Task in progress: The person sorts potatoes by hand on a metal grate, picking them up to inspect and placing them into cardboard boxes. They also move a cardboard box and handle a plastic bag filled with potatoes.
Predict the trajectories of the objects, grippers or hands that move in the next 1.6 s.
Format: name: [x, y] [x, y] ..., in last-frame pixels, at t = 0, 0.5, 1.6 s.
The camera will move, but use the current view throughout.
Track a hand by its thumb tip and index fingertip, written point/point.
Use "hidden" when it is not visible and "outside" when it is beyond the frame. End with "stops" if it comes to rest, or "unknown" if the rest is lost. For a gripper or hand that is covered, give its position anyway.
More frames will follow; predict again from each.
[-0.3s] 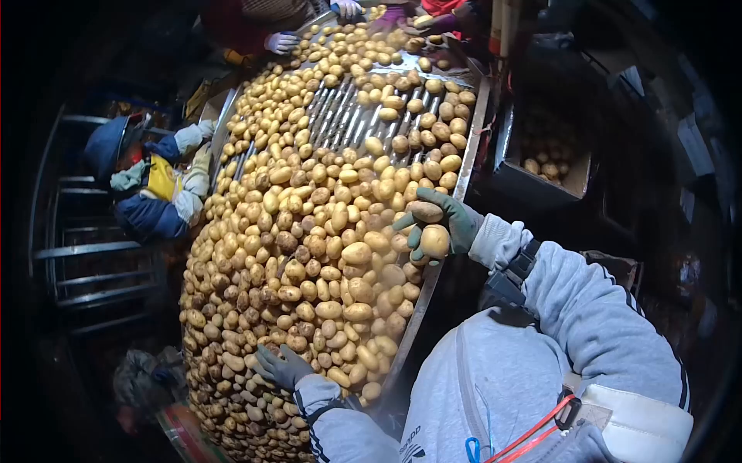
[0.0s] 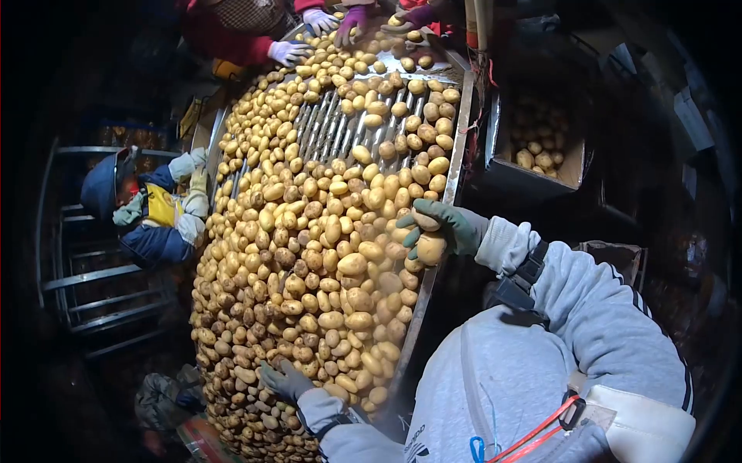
round yellow potato: [430, 249] [426, 278] [512, 218]
oblong brownish potato: [425, 220] [405, 254] [522, 206]
left hand: [282, 363]/[264, 362] [423, 266]/[399, 233] [396, 266]/[375, 240]
right hand: [419, 202]/[403, 226] [401, 243]/[391, 259] [514, 183]/[501, 205]

